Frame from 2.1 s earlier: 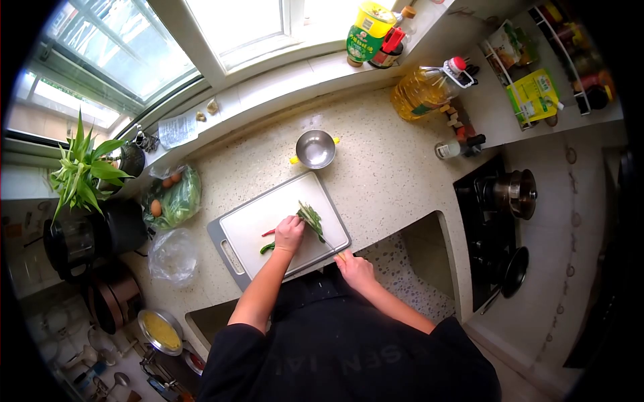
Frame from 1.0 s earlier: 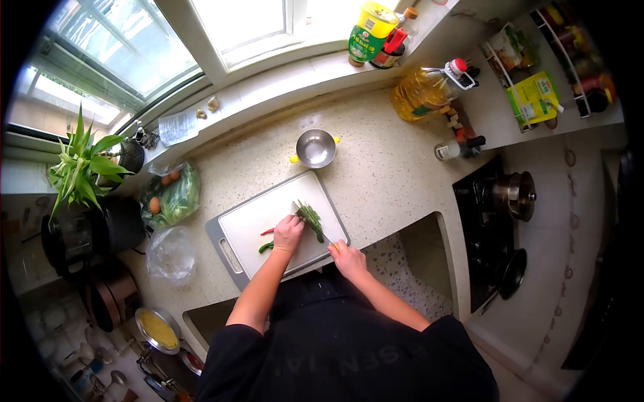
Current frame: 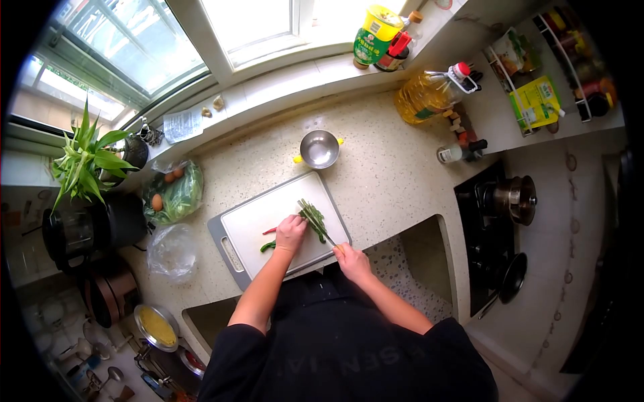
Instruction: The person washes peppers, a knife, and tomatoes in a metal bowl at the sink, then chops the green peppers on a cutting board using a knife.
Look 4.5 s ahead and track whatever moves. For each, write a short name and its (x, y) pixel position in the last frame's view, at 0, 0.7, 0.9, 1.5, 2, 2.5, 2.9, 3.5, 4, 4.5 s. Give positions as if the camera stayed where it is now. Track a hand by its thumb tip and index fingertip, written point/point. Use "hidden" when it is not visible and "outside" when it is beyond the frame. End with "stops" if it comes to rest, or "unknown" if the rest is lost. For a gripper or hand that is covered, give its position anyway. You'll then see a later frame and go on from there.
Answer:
right hand: (335, 250)/(342, 251) (332, 246)/(339, 248) (337, 252)/(343, 253) (335, 258)/(344, 260) (336, 259)/(343, 259) (335, 259)/(344, 260) (332, 257)/(342, 260) (336, 247)/(342, 248) (342, 261)/(349, 263) (343, 264)/(350, 265)

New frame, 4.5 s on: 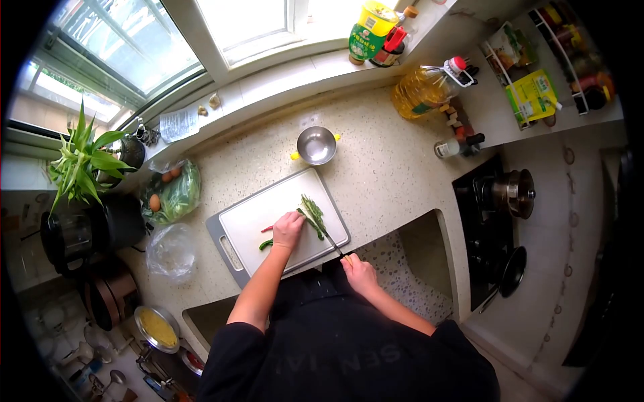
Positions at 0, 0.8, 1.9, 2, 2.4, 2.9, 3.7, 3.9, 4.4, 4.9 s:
green pepper: (309, 221) (301, 210) (300, 214) stops
left hand: (300, 220)/(303, 219) (294, 210)/(296, 210) (289, 213)/(291, 215) stops

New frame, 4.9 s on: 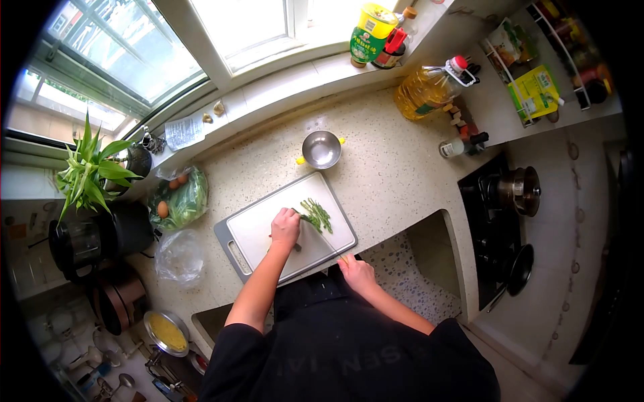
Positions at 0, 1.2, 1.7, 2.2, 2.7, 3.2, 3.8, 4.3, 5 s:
cleaver with wooden handle: (325, 239) (322, 237) (323, 239) (318, 226) (321, 234) (321, 235) (321, 235) (321, 238) (319, 229)
left hand: (295, 219)/(297, 221) (300, 226)/(303, 224) (300, 227)/(304, 223) (301, 228)/(305, 224) (302, 226)/(305, 222) (300, 226)/(304, 223) (300, 226)/(304, 223) (300, 226)/(304, 223) (293, 233)/(294, 230)

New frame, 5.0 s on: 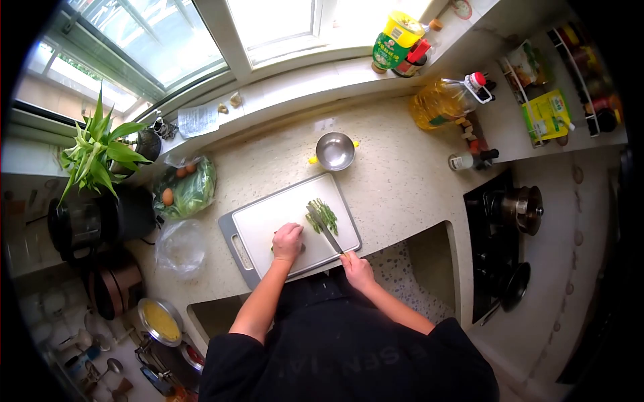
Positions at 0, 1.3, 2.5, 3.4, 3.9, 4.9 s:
green pepper: (300, 247) (303, 269) (292, 276) (291, 269) (294, 270) (271, 236)
red chili pepper: (282, 232) (282, 232) (282, 232) (282, 232) (282, 232) (276, 217)
left hand: (299, 232)/(301, 229) (299, 247)/(300, 241) (292, 252)/(293, 246) (292, 251)/(293, 245) (292, 251)/(293, 246) (274, 229)/(274, 218)

